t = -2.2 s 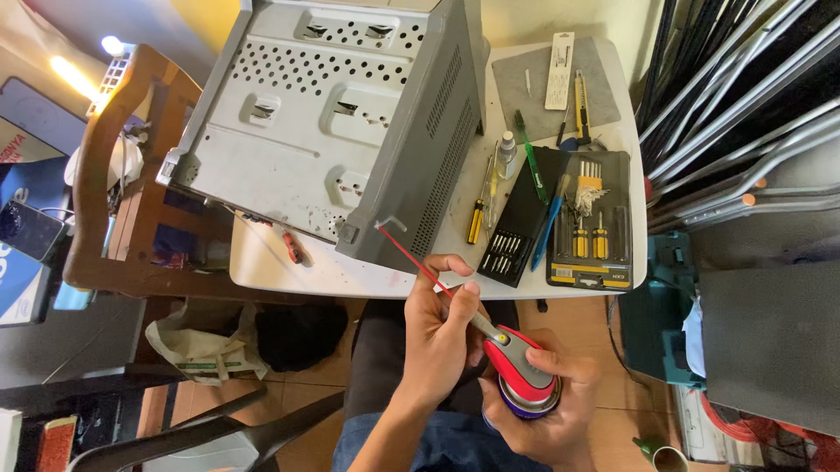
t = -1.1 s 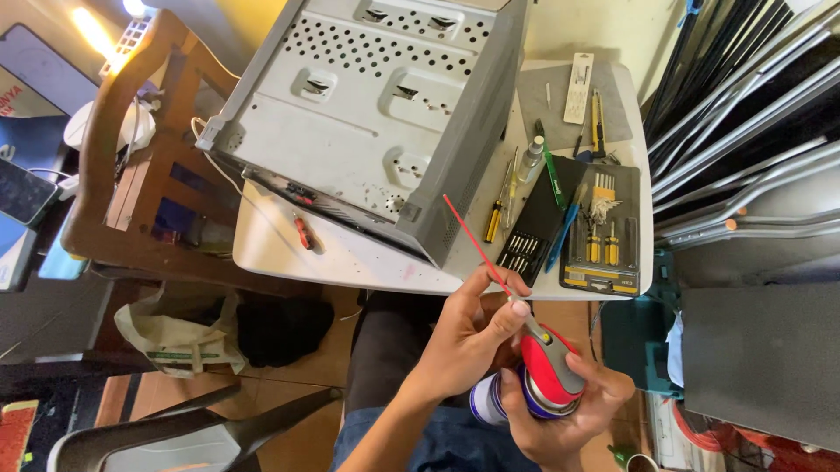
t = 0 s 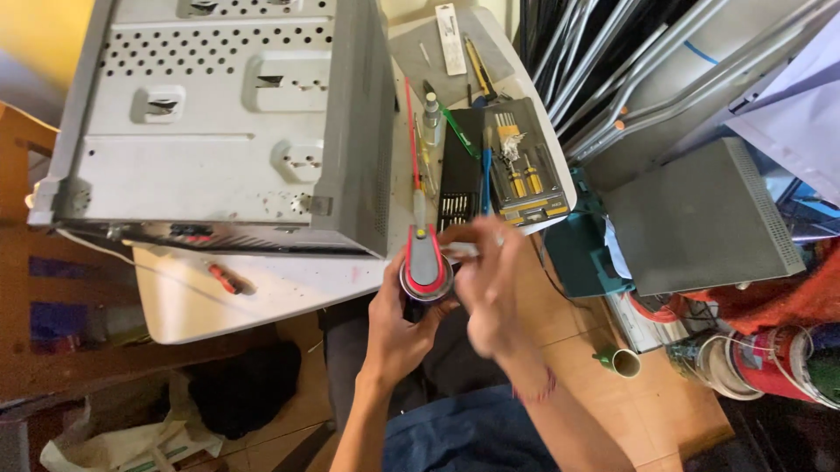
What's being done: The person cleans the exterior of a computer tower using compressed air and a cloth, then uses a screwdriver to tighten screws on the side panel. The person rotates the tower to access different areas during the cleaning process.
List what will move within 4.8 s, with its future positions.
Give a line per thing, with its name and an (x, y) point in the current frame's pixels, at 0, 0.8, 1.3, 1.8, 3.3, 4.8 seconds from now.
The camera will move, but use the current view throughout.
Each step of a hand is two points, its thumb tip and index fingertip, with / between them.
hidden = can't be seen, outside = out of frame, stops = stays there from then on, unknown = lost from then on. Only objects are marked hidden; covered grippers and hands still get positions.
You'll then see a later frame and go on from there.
blue WD-40 spray can with red cap and straw: (424, 279) (412, 261) (412, 261) (407, 292) (367, 332) (372, 331)
small crumpled white cloth wad: (511, 146) (497, 149) (490, 144) (398, 200) (350, 195) (373, 194)
left hand: (453, 302)/(413, 243) (440, 276)/(395, 228) (441, 273)/(403, 231) (417, 296)/(394, 261) (403, 335)/(348, 307) (409, 336)/(356, 305)
right hand: (462, 267)/(476, 224) (499, 164)/(500, 136) (496, 154)/(493, 141) (409, 213)/(412, 193) (360, 207)/(360, 187) (385, 203)/(380, 189)

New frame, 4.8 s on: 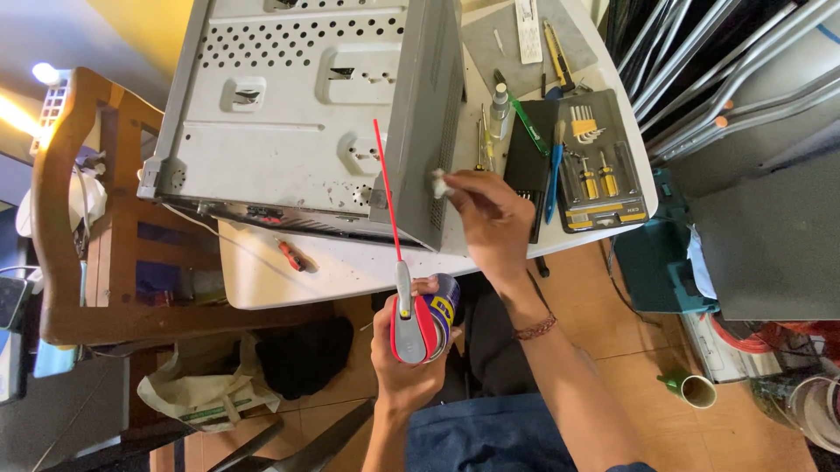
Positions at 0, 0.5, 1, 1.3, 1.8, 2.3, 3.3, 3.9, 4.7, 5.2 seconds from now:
blue WD-40 spray can with red cap and straw: (427, 321) (427, 319) (429, 319) (425, 324) (426, 322) (453, 308) (445, 278) (380, 287) (458, 162) (450, 211)
gray metal computer tower case: (312, 115) (312, 115) (312, 115) (312, 115) (312, 115) (312, 115) (312, 115) (321, 86) (296, 70) (311, 78)
small crumpled white cloth wad: (440, 184) (439, 208) (437, 180) (413, 227) (424, 227) (595, 163) (608, 182) stops
left hand: (462, 331)/(414, 293) (465, 329)/(415, 290) (468, 329)/(421, 291) (468, 326)/(418, 294) (471, 324)/(422, 289) (488, 318)/(450, 280) (385, 348)/(357, 267) (233, 186)/(136, 151) (274, 199)/(170, 190) (289, 208)/(193, 205)
right hand: (450, 193)/(448, 179) (449, 220)/(448, 203) (447, 193)/(445, 176) (427, 237)/(423, 221) (438, 238)/(434, 224) (597, 168)/(604, 164) (418, 299)/(439, 241) (332, 274)/(387, 243) (408, 135)/(469, 69) (402, 171)/(472, 115)

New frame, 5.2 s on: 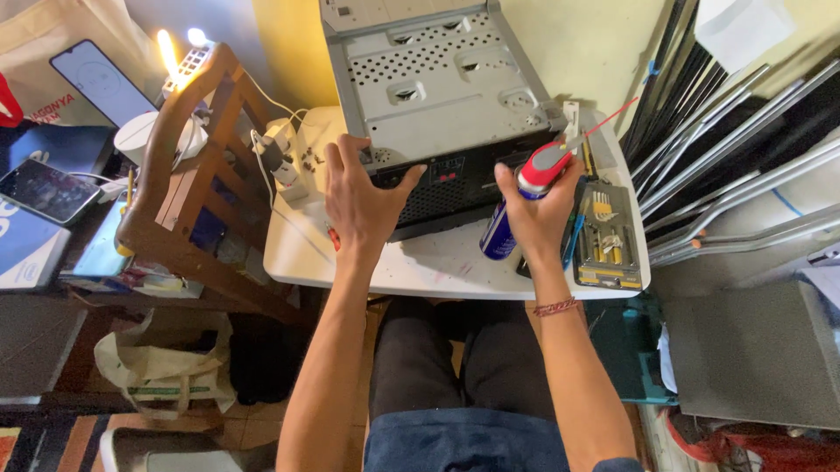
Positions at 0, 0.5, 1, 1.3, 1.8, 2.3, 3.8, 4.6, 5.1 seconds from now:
blue WD-40 spray can with red cap and straw: (522, 203) (536, 169) (505, 208) (462, 258) (426, 275) (402, 309) (403, 316) (395, 312) (394, 312)
gray metal computer tower case: (440, 105) (442, 89) (449, 121) stops
left hand: (418, 170)/(363, 145) (445, 166)/(412, 142) (427, 208)/(402, 173) (418, 226)/(409, 195) (435, 310)/(416, 251) (359, 292)/(384, 250) (399, 216)/(413, 204) (398, 209)/(410, 181) (396, 208)/(408, 178)
right hand: (502, 168)/(554, 146) (515, 131)/(565, 117) (472, 192)/(512, 150) (432, 246)/(462, 217) (384, 287)/(435, 240) (387, 323)/(387, 295) (382, 321)/(391, 304) (374, 317)/(378, 297) (373, 317)/(377, 295)

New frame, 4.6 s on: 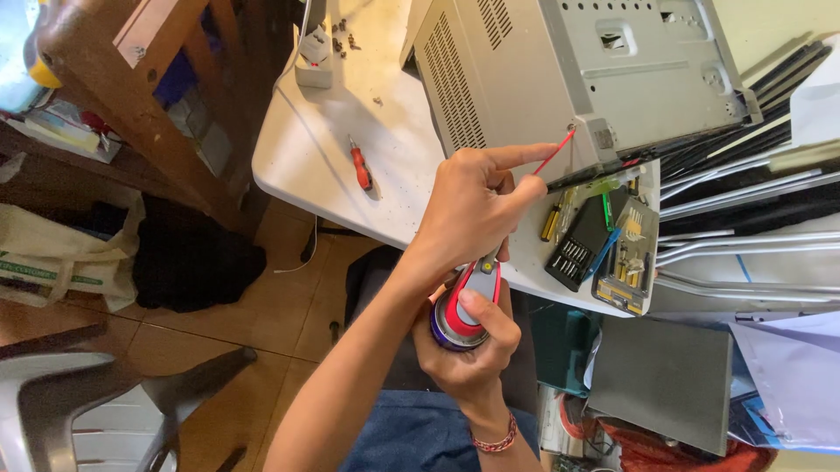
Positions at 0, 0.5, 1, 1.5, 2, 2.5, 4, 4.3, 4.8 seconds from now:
blue WD-40 spray can with red cap and straw: (463, 312) (463, 312) (457, 314) (505, 331) (556, 235) (616, 247) (552, 210) stops
small crumpled white cloth wad: (634, 265) (634, 265) (634, 265) (634, 265) (634, 265) (634, 265) (516, 191) (505, 176) (491, 152)
left hand: (532, 182)/(557, 150) (532, 181)/(557, 145) (521, 182)/(544, 151) (564, 210)/(580, 150) (586, 263)/(603, 212) (536, 261)/(533, 224) (468, 239)/(473, 221) (492, 201)/(493, 170) (483, 159)/(480, 146)
right hand: (419, 303)/(474, 297) (418, 303)/(475, 294) (412, 303)/(468, 293) (446, 313)/(522, 294) (539, 238)/(565, 238) (573, 257)/(653, 239) (513, 208)/(523, 198) (503, 198)/(505, 184) (552, 170)/(581, 139)

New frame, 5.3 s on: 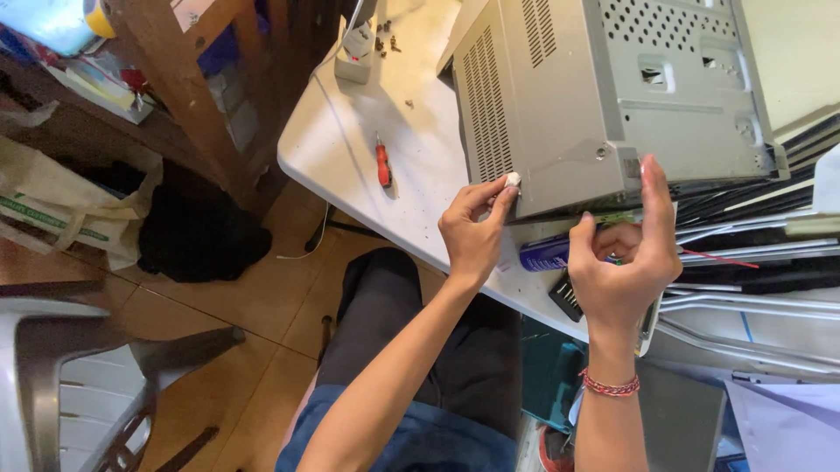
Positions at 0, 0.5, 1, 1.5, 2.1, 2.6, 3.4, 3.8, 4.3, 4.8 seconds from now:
small crumpled white cloth wad: (513, 181) (537, 177) (549, 174) (570, 159) (589, 132) (609, 151) (604, 166) (581, 157) (529, 177) (559, 168)
left hand: (512, 188)/(507, 172) (531, 185)/(530, 169) (544, 180)/(542, 162) (562, 172)/(563, 151) (580, 146)/(580, 124) (597, 162)/(601, 139) (587, 179)/(599, 158) (558, 176)/(579, 152) (527, 182)/(528, 172) (557, 181)/(557, 166)

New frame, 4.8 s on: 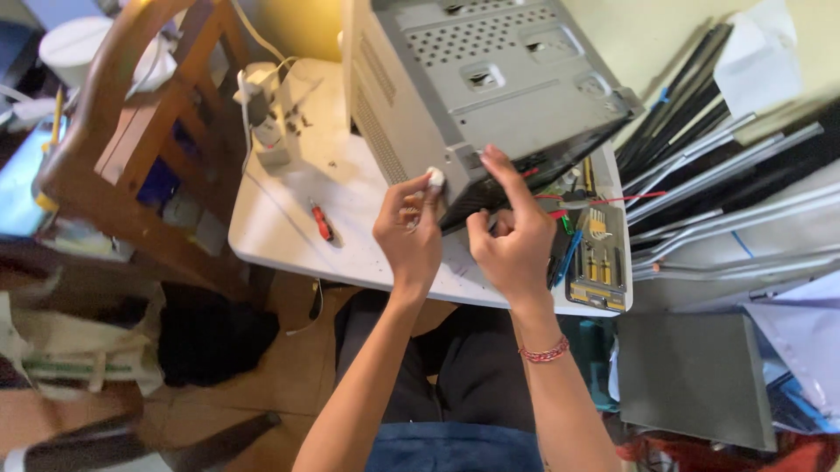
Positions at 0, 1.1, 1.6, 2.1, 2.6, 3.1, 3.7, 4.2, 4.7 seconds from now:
blue WD-40 spray can with red cap and straw: (551, 205) (551, 205) (551, 205) (551, 205) (551, 205) (524, 220) (524, 227) (537, 233) (549, 243)
small crumpled white cloth wad: (434, 177) (566, 241) (600, 256) (603, 252) (595, 254) stops
left hand: (437, 187)/(432, 175) (497, 271)/(507, 246) (448, 269)/(453, 263) (446, 276)/(449, 270) (436, 274)/(444, 267) (445, 277)/(452, 269) stops
right hand: (482, 214)/(486, 159) (568, 253)/(570, 243) (600, 265)/(611, 260) (595, 261)/(610, 251) (526, 234)/(560, 217) (483, 235)/(552, 196) (496, 235)/(557, 197) (509, 240)/(570, 217) (515, 241)/(580, 225)

